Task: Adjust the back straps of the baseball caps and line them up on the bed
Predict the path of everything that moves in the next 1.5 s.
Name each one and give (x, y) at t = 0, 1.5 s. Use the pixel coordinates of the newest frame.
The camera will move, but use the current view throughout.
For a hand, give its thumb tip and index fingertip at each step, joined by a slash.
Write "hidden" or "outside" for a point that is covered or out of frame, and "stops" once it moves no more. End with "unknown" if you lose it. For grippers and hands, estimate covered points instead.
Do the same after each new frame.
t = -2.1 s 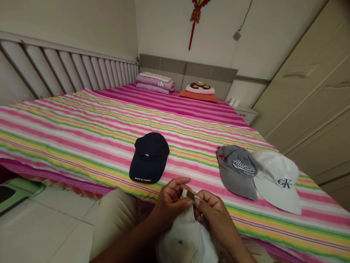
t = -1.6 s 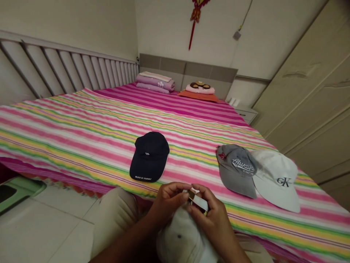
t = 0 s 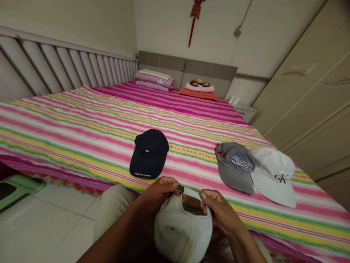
white baseball cap with polo logo: (183, 228) (184, 236)
left hand: (179, 184)/(177, 193) (185, 194)/(184, 193)
right hand: (200, 192)/(203, 209) (191, 196)/(197, 203)

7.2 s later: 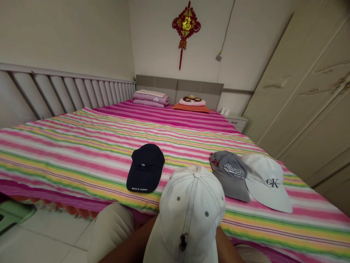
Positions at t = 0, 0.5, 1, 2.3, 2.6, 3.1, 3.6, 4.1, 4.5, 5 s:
white baseball cap with polo logo: hidden (191, 216) (183, 206) (198, 160) (199, 162) (200, 165) stops

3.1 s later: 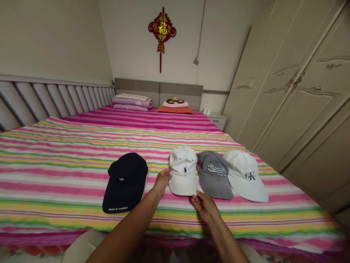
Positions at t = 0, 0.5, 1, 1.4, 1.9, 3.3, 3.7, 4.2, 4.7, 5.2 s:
dark navy baseball cap: (126, 182) (126, 182) (126, 182) (126, 182) (126, 182) (126, 182) (91, 178) (88, 170) (142, 198) (157, 232)
left hand: (173, 175)/(172, 169) (174, 176)/(173, 171) (180, 202)/(173, 179) (180, 200)/(174, 180) (170, 208)/(169, 191) (79, 206)/(76, 203) (75, 209)/(75, 212) (77, 193)/(71, 193) (132, 250)/(134, 226) (122, 241)/(129, 232)
right hand: (195, 190)/(199, 191) (195, 193)/(202, 192) (193, 197)/(200, 190) (192, 197)/(199, 191) (194, 203)/(196, 203) (173, 218)/(175, 221) (174, 217)/(175, 221) (174, 218)/(175, 221) (174, 202)/(164, 199) (174, 217)/(169, 206)

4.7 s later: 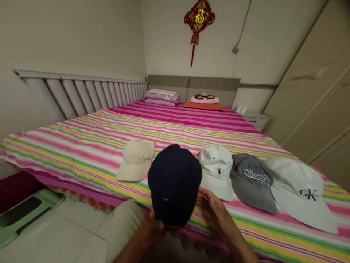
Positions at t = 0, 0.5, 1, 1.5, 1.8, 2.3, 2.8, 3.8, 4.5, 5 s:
dark navy baseball cap: (174, 184) (190, 218) (193, 228) (195, 237) (195, 241) (193, 248) (195, 249) (203, 253) stops
left hand: (167, 225)/(168, 206) (160, 215)/(165, 210) (157, 207)/(159, 204) (161, 204)/(164, 201) (168, 206)/(173, 199) (178, 206)/(181, 202) (189, 209)/(194, 197) (206, 215)/(204, 207) (199, 206)/(198, 204) (199, 210)/(198, 204)
right hand: (209, 195)/(196, 191) (211, 209)/(206, 198) (233, 227)/(231, 216) (241, 229)/(234, 223) (238, 233)/(228, 222) (243, 237)/(226, 231) (230, 215)/(223, 217) (206, 205)/(212, 215) (212, 209)/(217, 220) (211, 211)/(215, 222)

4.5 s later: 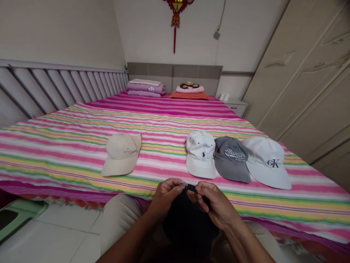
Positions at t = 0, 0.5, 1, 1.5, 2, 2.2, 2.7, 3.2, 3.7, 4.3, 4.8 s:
left hand: (184, 187)/(184, 185) (184, 190)/(184, 185) (184, 192)/(185, 188) (184, 195)/(188, 190) (185, 195)/(187, 187) (186, 197)/(187, 187) (186, 197)/(184, 186) (182, 196)/(180, 185) (181, 194)/(179, 186) (179, 193)/(182, 189) (180, 197)/(181, 191)
right hand: (195, 187)/(200, 195) (194, 189)/(198, 198) (194, 189)/(195, 199) (192, 191)/(192, 201) (191, 193)/(192, 203) (191, 191)/(193, 202) (191, 193)/(197, 193) (188, 193)/(191, 201) (188, 192)/(190, 200) (188, 190)/(190, 200) (187, 194)/(189, 200)

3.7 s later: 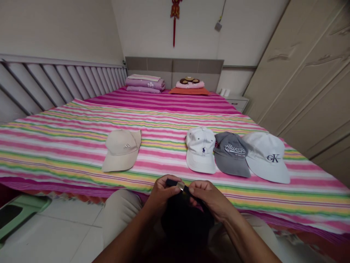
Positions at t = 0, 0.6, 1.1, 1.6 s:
left hand: (181, 189)/(179, 181) (179, 187)/(182, 183) (180, 191)/(181, 185) (181, 189)/(181, 194)

